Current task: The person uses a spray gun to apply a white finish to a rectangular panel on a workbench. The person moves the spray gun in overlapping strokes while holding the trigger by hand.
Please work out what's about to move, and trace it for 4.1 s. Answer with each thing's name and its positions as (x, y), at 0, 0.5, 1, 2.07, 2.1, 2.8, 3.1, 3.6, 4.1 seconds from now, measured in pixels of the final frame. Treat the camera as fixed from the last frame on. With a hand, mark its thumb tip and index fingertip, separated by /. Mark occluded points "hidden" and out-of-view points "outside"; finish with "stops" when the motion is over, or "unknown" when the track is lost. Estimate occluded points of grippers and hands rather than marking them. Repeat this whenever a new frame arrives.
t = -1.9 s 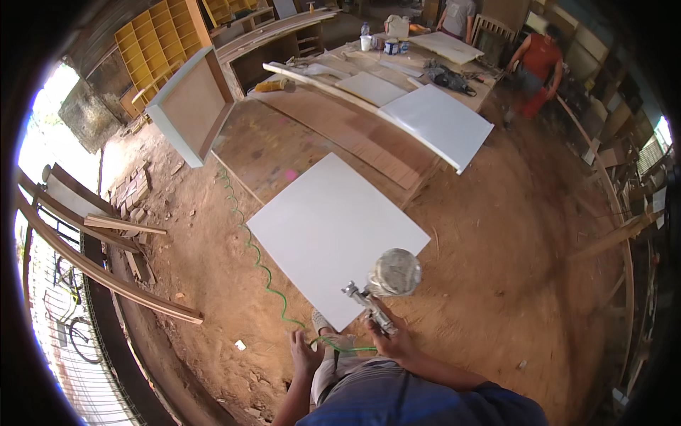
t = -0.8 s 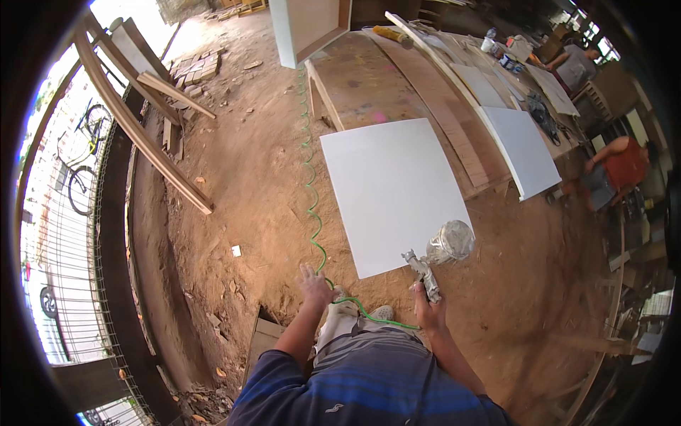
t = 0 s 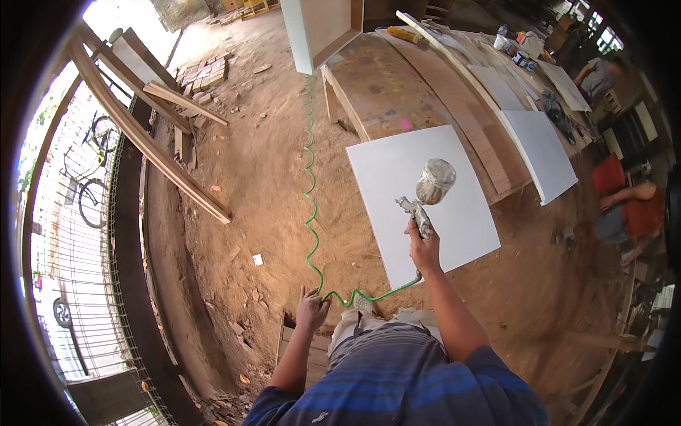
metal spray gun with paint cup: (424, 201) (403, 176) (436, 160) (454, 146) (450, 147) (381, 160) (395, 164) (452, 156) (471, 152)
green coiled air hose: (311, 256) (309, 249) (338, 231) (348, 225) (346, 227) (313, 241) (311, 238) (332, 225) (341, 223)
left hand: (330, 298)/(325, 306) (329, 288)/(324, 298) (360, 271)/(352, 283) (371, 264)/(363, 273) (369, 264)/(362, 274) (333, 278)/(332, 283) (331, 276)/(325, 287) (356, 268)/(347, 278) (367, 265)/(357, 275)
right hand: (411, 220)/(410, 218) (392, 193)/(393, 186) (426, 175)/(427, 166) (443, 159)/(445, 151) (439, 160)/(442, 152) (374, 177)/(376, 171) (385, 181)/(386, 177) (439, 167)/(442, 163) (457, 162)/(464, 156)

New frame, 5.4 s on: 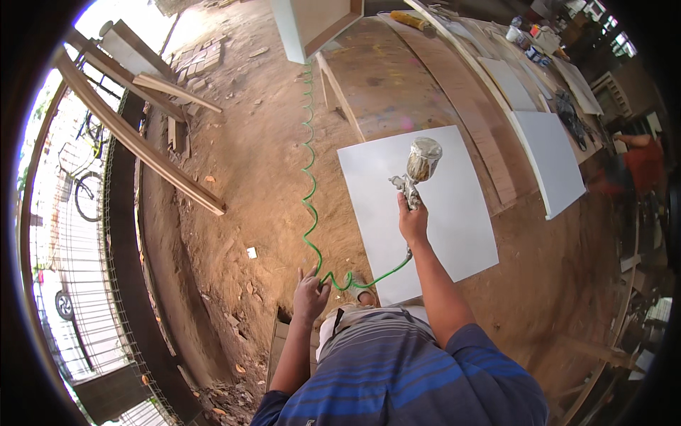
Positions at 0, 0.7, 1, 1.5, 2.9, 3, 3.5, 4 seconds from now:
metal spray gun with paint cup: (415, 177) (490, 168) (460, 170) (379, 188) (477, 177) (459, 180) (384, 199) (455, 186)
green coiled air hose: (306, 239) (335, 228) (330, 229) (305, 240) (333, 223) (328, 226) (309, 234) (323, 229)
left hand: (329, 282)/(320, 292) (361, 276)/(351, 282) (356, 274)/(347, 280) (328, 282)/(321, 289) (358, 272)/(349, 276) (353, 272)/(344, 277) (332, 279)/(323, 284) (348, 273)/(339, 280)
right hand: (400, 194)/(403, 185) (472, 174)/(474, 174) (446, 183)/(450, 176) (370, 211)/(374, 196) (460, 188)/(467, 181) (443, 193)/(449, 184) (374, 224)/(377, 212) (438, 199)/(444, 191)

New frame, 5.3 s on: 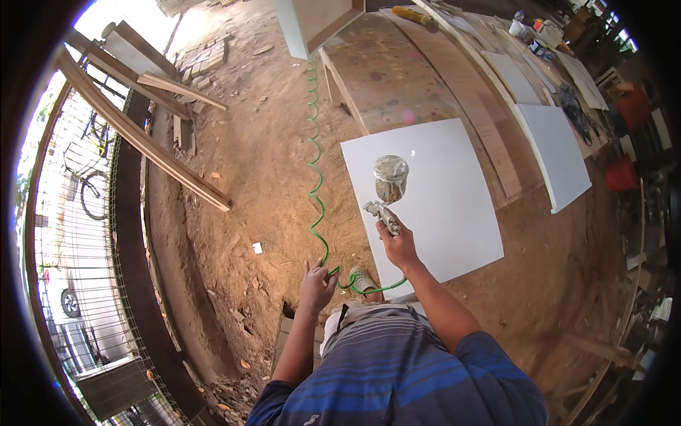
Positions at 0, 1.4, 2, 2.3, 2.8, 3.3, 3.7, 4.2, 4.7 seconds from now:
metal spray gun with paint cup: (386, 199) (420, 196) (421, 201) (472, 190) (498, 190) (410, 205) (409, 210) (493, 197) (471, 198)
green coiled air hose: (313, 230) (319, 227) (317, 228) (328, 225) (338, 225) (318, 229) (315, 231) (338, 224) (332, 226)
left hand: (337, 275)/(327, 282) (344, 273)/(334, 278) (340, 275)/(329, 280) (353, 273)/(342, 278) (365, 273)/(353, 276) (342, 276)/(332, 281) (339, 277)/(329, 282) (364, 274)/(352, 278) (360, 274)/(348, 278)
right hand: (379, 224)/(382, 210) (408, 217)/(413, 203) (407, 221)/(412, 208) (455, 200)/(459, 195) (480, 196)/(484, 193) (398, 227)/(405, 213) (397, 232)/(402, 219) (476, 204)/(479, 199) (455, 212)/(459, 205)

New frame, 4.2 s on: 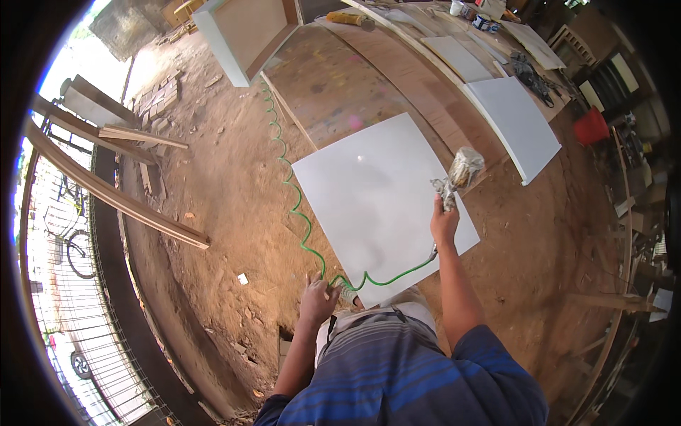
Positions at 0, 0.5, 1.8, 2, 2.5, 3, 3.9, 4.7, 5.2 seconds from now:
metal spray gun with paint cup: (454, 184) (430, 191) (459, 182) (468, 183) (390, 212) (375, 225) (456, 192) (362, 244) (443, 197)
green coiled air hose: (303, 245) (299, 248) (305, 249) (305, 246) (291, 258) (291, 260) (315, 259) (276, 267) (299, 259)
left hand: (339, 288)/(329, 294) (335, 289)/(325, 295) (341, 291)/(331, 296) (342, 290)/(332, 294) (326, 297)/(319, 303) (325, 299)/(317, 307) (354, 301)/(343, 305) (307, 308)/(299, 313) (333, 301)/(324, 305)
right hand: (437, 195)/(440, 189) (416, 209)/(420, 200) (441, 192)/(444, 188) (451, 190)/(449, 193) (379, 234)/(382, 224) (368, 248)/(371, 239) (442, 204)/(443, 199) (354, 269)/(358, 255) (427, 212)/(430, 206)

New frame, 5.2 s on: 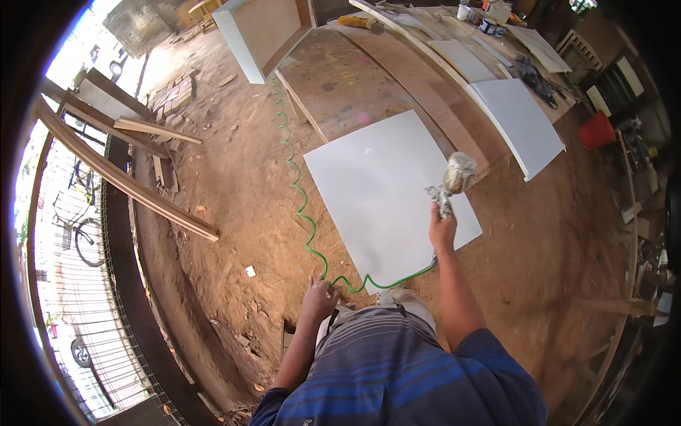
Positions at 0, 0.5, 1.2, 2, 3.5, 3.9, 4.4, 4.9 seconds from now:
metal spray gun with paint cup: (449, 190) (465, 185) (373, 235) (480, 182) (472, 190) (471, 197) (384, 238) (427, 222)
green coiled air hose: (309, 246) (316, 245) (290, 255) (323, 246) (315, 245) (316, 244) (293, 251) (304, 248)
left hand: (340, 288)/(331, 292) (350, 288)/(341, 294) (316, 295)/(309, 299) (356, 287)/(346, 292) (346, 290)/(336, 291) (347, 289)/(338, 292) (321, 294)/(312, 298) (334, 292)/(324, 298)
right hand: (433, 203)/(437, 198) (448, 196)/(450, 194) (365, 259)/(368, 256) (461, 191)/(462, 193) (454, 200)/(458, 197) (453, 207)/(455, 205) (376, 259)/(381, 248) (413, 239)/(418, 230)

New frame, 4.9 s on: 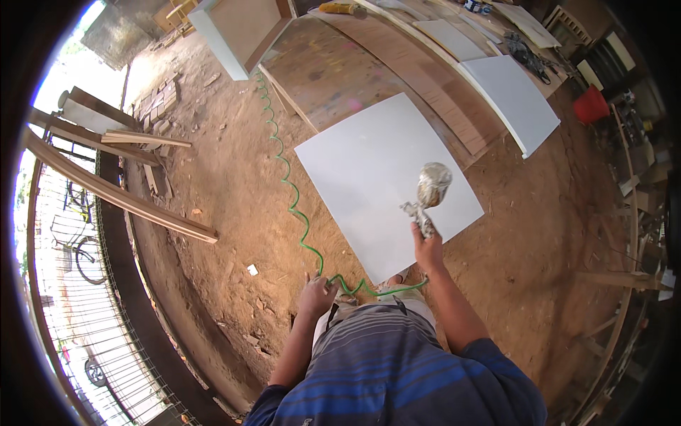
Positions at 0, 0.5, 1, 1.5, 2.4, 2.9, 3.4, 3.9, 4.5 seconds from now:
metal spray gun with paint cup: (426, 206) (483, 176) (412, 217) (392, 226) (461, 192) (381, 239) (446, 207) (490, 190) (391, 238)
green coiled air hose: (302, 243) (314, 237) (295, 243) (294, 244) (308, 234) (290, 244) (307, 239) (316, 237) (294, 249)
left hand: (337, 285)/(327, 291) (352, 279)/(343, 283) (329, 285)/(319, 290) (327, 285)/(316, 290) (343, 280)/(333, 282) (322, 286)/(312, 290) (341, 283)/(329, 287) (352, 280)/(340, 283) (326, 291)/(316, 295)
right hand: (413, 224)/(417, 214) (466, 183)/(464, 185) (402, 237)/(407, 226) (385, 251)/(389, 237) (446, 205)/(448, 200) (377, 264)/(382, 250) (434, 224)/(436, 215) (470, 199)/(469, 198) (383, 263)/(388, 249)

